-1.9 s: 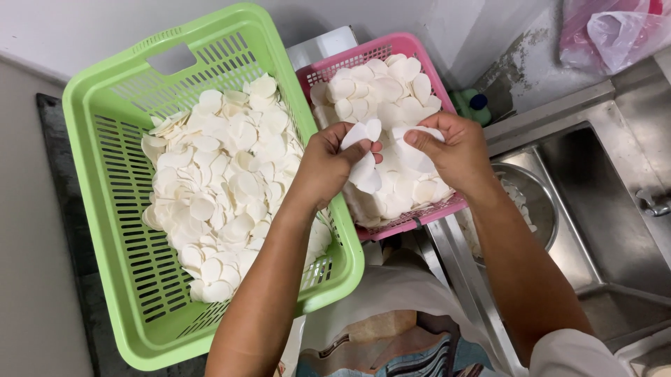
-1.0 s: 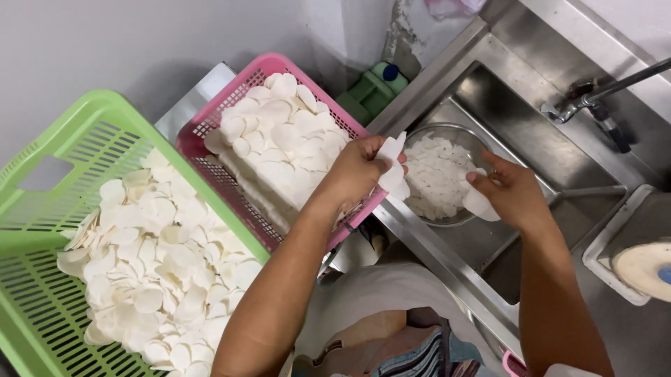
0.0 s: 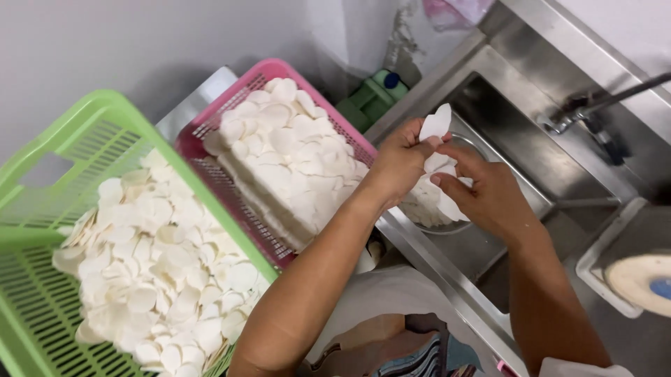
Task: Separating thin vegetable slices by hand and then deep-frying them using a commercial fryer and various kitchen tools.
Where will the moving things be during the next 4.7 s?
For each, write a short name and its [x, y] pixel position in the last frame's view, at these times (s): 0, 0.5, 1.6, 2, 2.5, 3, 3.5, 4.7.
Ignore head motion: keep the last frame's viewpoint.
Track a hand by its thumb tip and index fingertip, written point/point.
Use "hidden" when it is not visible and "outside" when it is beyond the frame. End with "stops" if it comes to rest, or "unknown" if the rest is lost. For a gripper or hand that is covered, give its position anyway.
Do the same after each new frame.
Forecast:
bunch of thin white vegetable slices: [435, 134] [471, 132] [281, 177] hidden hidden hidden hidden hidden
bunch of thin white vegetable slices: [452, 201] [494, 199] [335, 164] [291, 177] [238, 161] hidden hidden hidden
left hand: [436, 137]/[446, 129] [470, 134]/[482, 133] [280, 182]/[277, 194] [269, 206]/[264, 187] [249, 188]/[237, 169] [148, 300]/[148, 287] outside outside
right hand: [443, 178]/[437, 152] [493, 184]/[493, 162] [328, 153]/[333, 143] [287, 165]/[278, 150] [264, 136]/[262, 117] [322, 152]/[314, 146] [268, 177]/[268, 170] [177, 353]/[149, 337]

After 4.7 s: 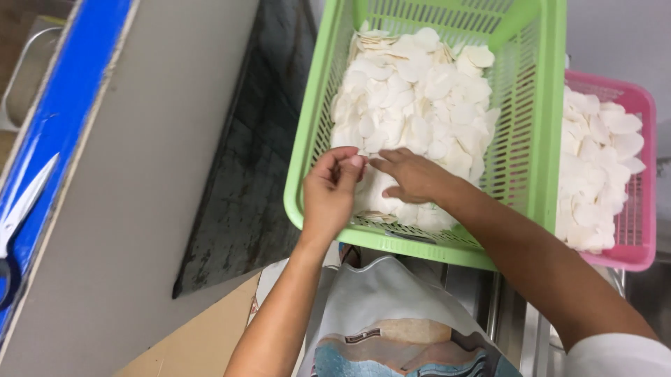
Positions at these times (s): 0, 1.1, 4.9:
left hand: [357, 159]/[356, 151] outside outside
right hand: [383, 192]/[371, 160] [284, 344]/[275, 319] outside

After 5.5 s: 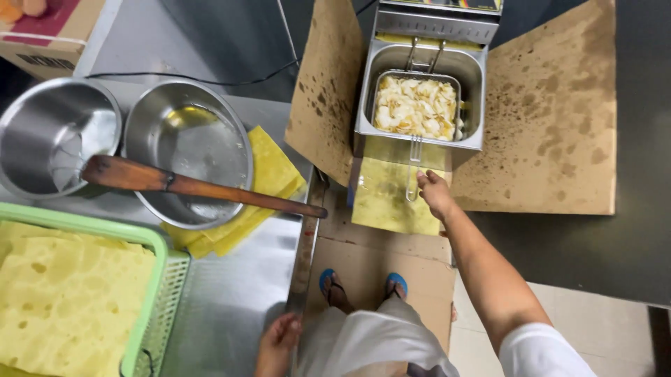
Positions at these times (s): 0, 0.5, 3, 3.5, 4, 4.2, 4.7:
wire fryer basket of chips: [416, 108] [414, 110] [439, 71] [444, 60] [428, 76] [421, 82] [421, 82]
left hand: [294, 323]/[294, 315] [269, 321]/[268, 315] unknown
right hand: [418, 172]/[422, 173] [405, 159]/[408, 170] [444, 115]/[439, 125] [459, 68]/[456, 74] [432, 107]/[446, 108] [351, 154]/[361, 141] [278, 241]/[284, 240]

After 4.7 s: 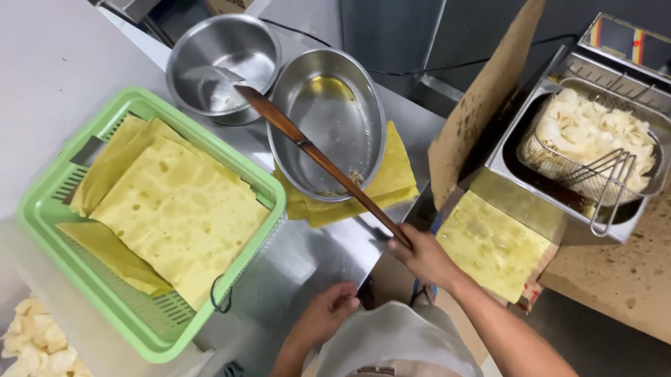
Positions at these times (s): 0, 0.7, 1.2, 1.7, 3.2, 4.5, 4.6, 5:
wire fryer basket of chips: [589, 145] [589, 145] [617, 140] [629, 129] [620, 122] [611, 130] [615, 129] [619, 129]
mesh skimmer with long wooden handle: [304, 143] outside outside outside outside outside outside outside
left hand: [357, 300]/[358, 289] [537, 267]/[529, 256] outside outside outside outside outside outside
right hand: [392, 243]/[396, 244] outside outside outside outside outside outside outside

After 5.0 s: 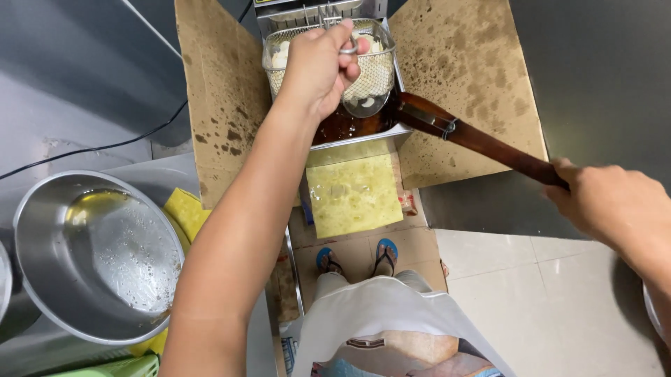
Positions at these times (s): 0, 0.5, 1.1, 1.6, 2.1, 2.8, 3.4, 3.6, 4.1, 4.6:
mesh skimmer with long wooden handle: [450, 128] [406, 139] [472, 166] [493, 159] [523, 114] [524, 119] [432, 122] [402, 106] [409, 138] [486, 160]
left hand: [350, 24]/[350, 34] [351, 51]/[355, 59] [340, 63]/[336, 77] [337, 91]/[341, 92] [342, 114]/[342, 107] [339, 80]/[343, 84] [344, 28]/[344, 36] [341, 26]/[341, 34] [340, 34]/[341, 43] [342, 59]/[345, 67]
right hand: [547, 188]/[556, 174] [485, 188]/[489, 180] [568, 257]/[577, 233] [588, 267]/[603, 237] [625, 251]/[650, 216] [617, 249]/[641, 217] [545, 170]/[548, 141] [510, 114]/[515, 103] [534, 173]/[529, 156] [614, 259]/[623, 227]

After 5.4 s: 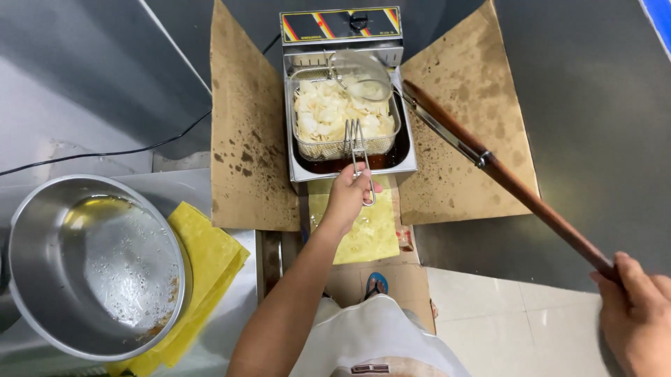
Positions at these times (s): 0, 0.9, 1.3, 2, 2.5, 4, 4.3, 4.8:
wire fryer basket of chips: [343, 113] [342, 115] [342, 115] [342, 115] [344, 106] [359, 100] [359, 77] [360, 92]
mesh skimmer with long wooden handle: [484, 159] [435, 174] [225, 187] [98, 275] stops
left hand: [366, 171]/[367, 165] [353, 192]/[361, 198] [296, 280]/[300, 278] [268, 314]/[275, 299] [334, 155]/[345, 163] [397, 232]/[389, 216] [391, 230]/[387, 225] [389, 232]/[388, 229]
right hand: [600, 277]/[618, 259] [494, 291]/[483, 287] [344, 269]/[345, 252] [261, 269]/[260, 259] [364, 143]/[347, 154] [382, 162]/[372, 183] [385, 167]/[372, 189] [382, 168]/[371, 195]

